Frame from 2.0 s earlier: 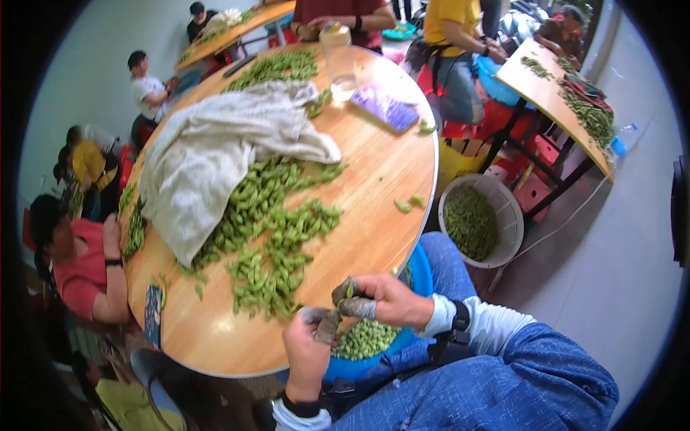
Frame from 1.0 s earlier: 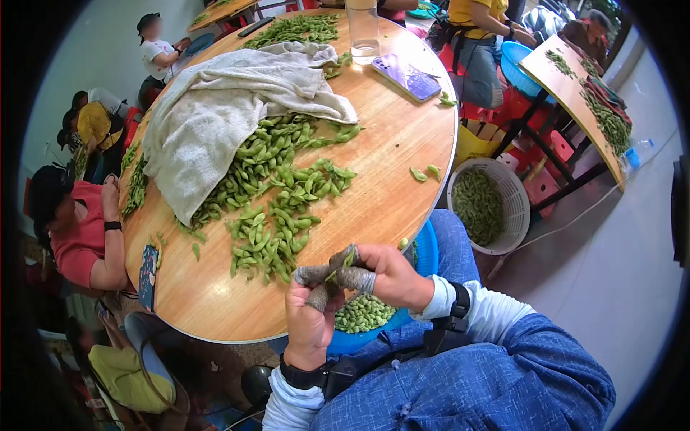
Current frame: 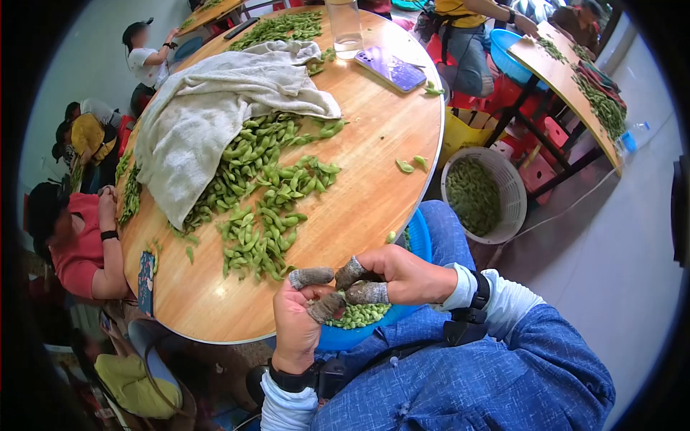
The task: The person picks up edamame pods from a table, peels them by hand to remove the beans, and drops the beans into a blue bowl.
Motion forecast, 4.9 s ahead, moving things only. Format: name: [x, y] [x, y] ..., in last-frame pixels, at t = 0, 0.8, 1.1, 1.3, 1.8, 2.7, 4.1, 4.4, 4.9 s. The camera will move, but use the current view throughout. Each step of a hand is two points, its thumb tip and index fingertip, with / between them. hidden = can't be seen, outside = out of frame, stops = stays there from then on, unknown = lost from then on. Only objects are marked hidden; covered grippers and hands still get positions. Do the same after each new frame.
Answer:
green edamame pod: [341, 293] [336, 296] [330, 292] [325, 289] [315, 283] hidden hidden hidden hidden
green edamame pod: hidden hidden hidden hidden hidden hidden [214, 247] [306, 273] [322, 279]
left hand: [338, 295]/[323, 273] [320, 289]/[305, 257] [332, 283]/[314, 257] [324, 284]/[315, 269] [310, 285]/[302, 273] [343, 303]/[342, 295] [232, 238]/[226, 227] [298, 286]/[287, 274] [330, 293]/[332, 282]
right hand: [350, 298]/[341, 288] [333, 286]/[330, 279] [337, 276]/[332, 274] [336, 278]/[333, 269] [326, 272]/[320, 277] [470, 192]/[467, 181] [329, 273]/[320, 257] [326, 266]/[302, 261] [327, 264]/[318, 261]

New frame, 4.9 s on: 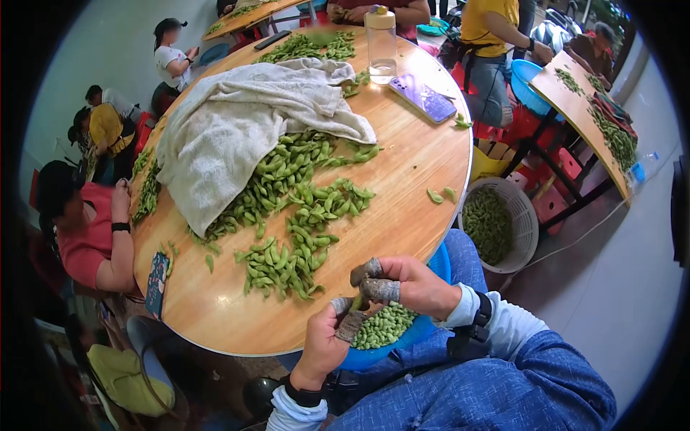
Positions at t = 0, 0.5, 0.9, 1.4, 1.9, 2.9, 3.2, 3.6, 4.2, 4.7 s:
green edamame pod: [357, 301] [360, 300] [361, 299] [363, 300] [351, 306] [396, 294] hidden hidden hidden hidden
green edamame pod: hidden hidden hidden hidden hidden hidden hidden hidden [258, 280] [346, 294]
left hand: [362, 314]/[363, 304] [362, 314]/[352, 306] [365, 314]/[353, 308] [364, 318]/[355, 307] [335, 304]/[350, 311] [377, 326]/[378, 310] [296, 284]/[292, 275] [284, 257]/[280, 249] [275, 271]/[269, 257] [347, 302]/[345, 286]
right hand: [367, 286]/[355, 283] [373, 297]/[364, 301] [374, 300]/[364, 301] [373, 299]/[366, 304] [370, 303]/[358, 302] [409, 289]/[409, 286] [508, 222]/[505, 224] [457, 245]/[453, 243] [383, 288]/[376, 278] [355, 292]/[344, 291]

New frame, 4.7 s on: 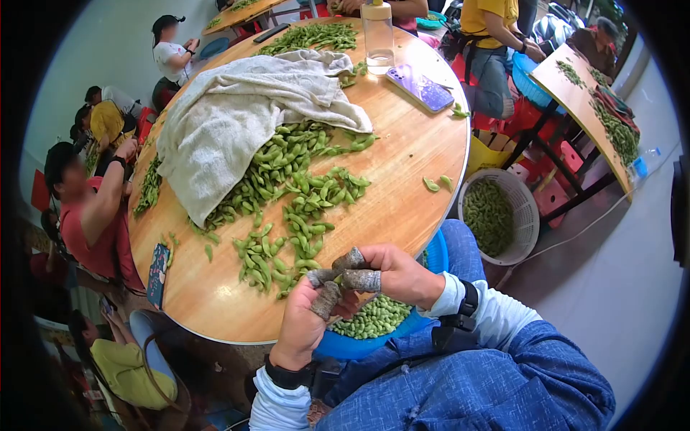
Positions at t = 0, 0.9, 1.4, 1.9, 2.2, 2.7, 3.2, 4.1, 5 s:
green edamame pod: [339, 280] [356, 288] [359, 289] [361, 291] [358, 289] [357, 293] [345, 286] [346, 292] [360, 301]
left hand: [340, 288]/[338, 273] [353, 305]/[347, 289] [350, 310]/[349, 296] [359, 302]/[361, 297] [350, 298]/[357, 299] [369, 305]/[353, 301] [327, 284]/[347, 293] [347, 300]/[355, 291] [355, 312]/[356, 297]
right hand: [346, 278]/[336, 277] [368, 286]/[361, 290] [370, 286]/[365, 289] [377, 284]/[360, 285] [374, 284]/[361, 286] [368, 290]/[361, 294] [364, 297]/[359, 285] [374, 298]/[363, 287] [384, 305]/[380, 298]

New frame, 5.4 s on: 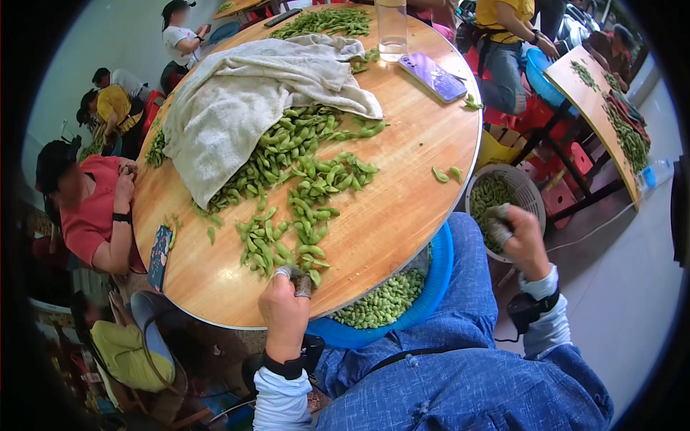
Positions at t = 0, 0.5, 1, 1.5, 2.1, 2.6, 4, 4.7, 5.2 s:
green edamame pod: hidden [314, 287] [318, 274] [347, 271] stops
left hand: [308, 279]/[295, 276] [299, 284]/[296, 271] [313, 280]/[316, 272] [338, 281]/[338, 277] [340, 276]/[343, 277] [349, 292]/[334, 283] [327, 267]/[345, 272] [335, 278]/[342, 268] [358, 290]/[352, 277]
right hand: [492, 224]/[489, 217] [360, 283]/[355, 274] [354, 273]/[345, 265] [361, 274]/[351, 271] [363, 274]/[353, 273] [363, 280]/[355, 282] [358, 279]/[352, 272] [364, 276]/[358, 270] [365, 282]/[356, 273]

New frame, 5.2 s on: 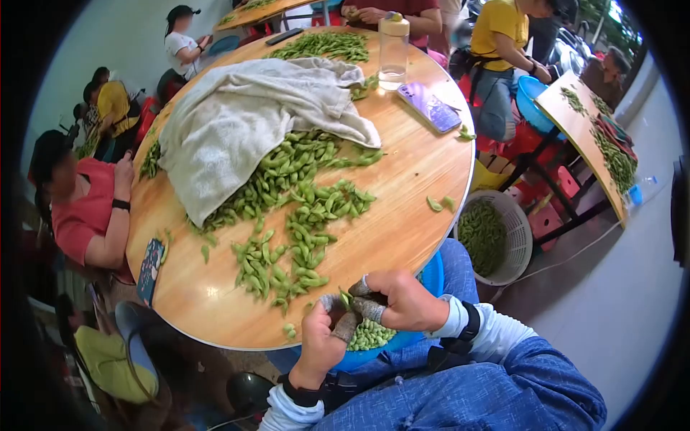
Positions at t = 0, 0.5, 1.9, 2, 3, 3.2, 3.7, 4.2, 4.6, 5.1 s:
green edamame pod: [345, 297] [341, 300] [455, 223] [482, 217] hidden hidden hidden hidden hidden hidden
green edamame pod: hidden hidden hidden hidden [341, 290] [349, 295] [357, 287] [354, 297] [358, 302] [363, 297]
left hand: [358, 314]/[352, 301] [344, 309]/[351, 297] [294, 324]/[296, 315] [283, 325]/[282, 316] [337, 297]/[331, 285] [343, 303]/[336, 291] [334, 298]/[339, 291] [360, 310]/[365, 310] [357, 314]/[366, 314] [352, 321]/[350, 315]
right hand: [365, 306]/[356, 298] [362, 304]/[355, 299] [467, 221]/[461, 224] [494, 217]/[488, 216] [356, 307]/[344, 297] [357, 309]/[349, 301] [366, 299]/[358, 279] [367, 295]/[354, 291] [371, 288]/[358, 285] [373, 308]/[363, 308]

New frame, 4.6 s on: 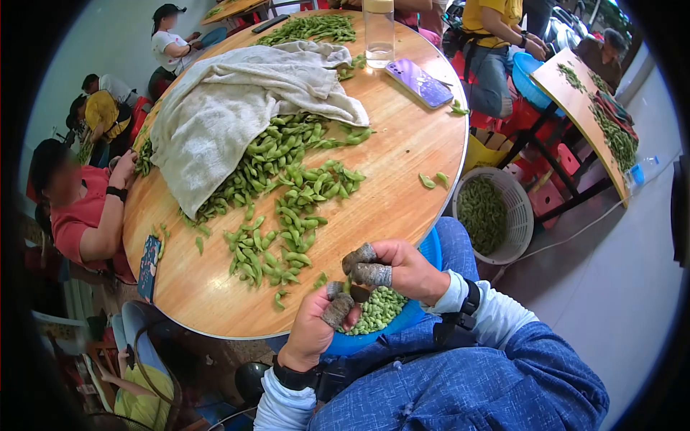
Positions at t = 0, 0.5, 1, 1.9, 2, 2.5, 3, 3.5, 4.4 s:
green edamame pod: [347, 286] [353, 281] [354, 280] [360, 297] [358, 301] [495, 195] hidden hidden hidden
left hand: [347, 298]/[356, 298] [344, 306]/[341, 299] [343, 308]/[339, 308] [360, 311]/[357, 309] [356, 307]/[360, 312] [326, 294]/[324, 282] [293, 261]/[290, 253] [324, 292]/[326, 293] [339, 292]/[337, 290]
right hand: [359, 271]/[346, 268] [363, 292]/[353, 292] [368, 292]/[358, 293] [369, 307]/[363, 306] [369, 309]/[364, 302] [501, 201]/[497, 201] [408, 251]/[400, 239] [347, 283]/[334, 282] [350, 281]/[343, 282]

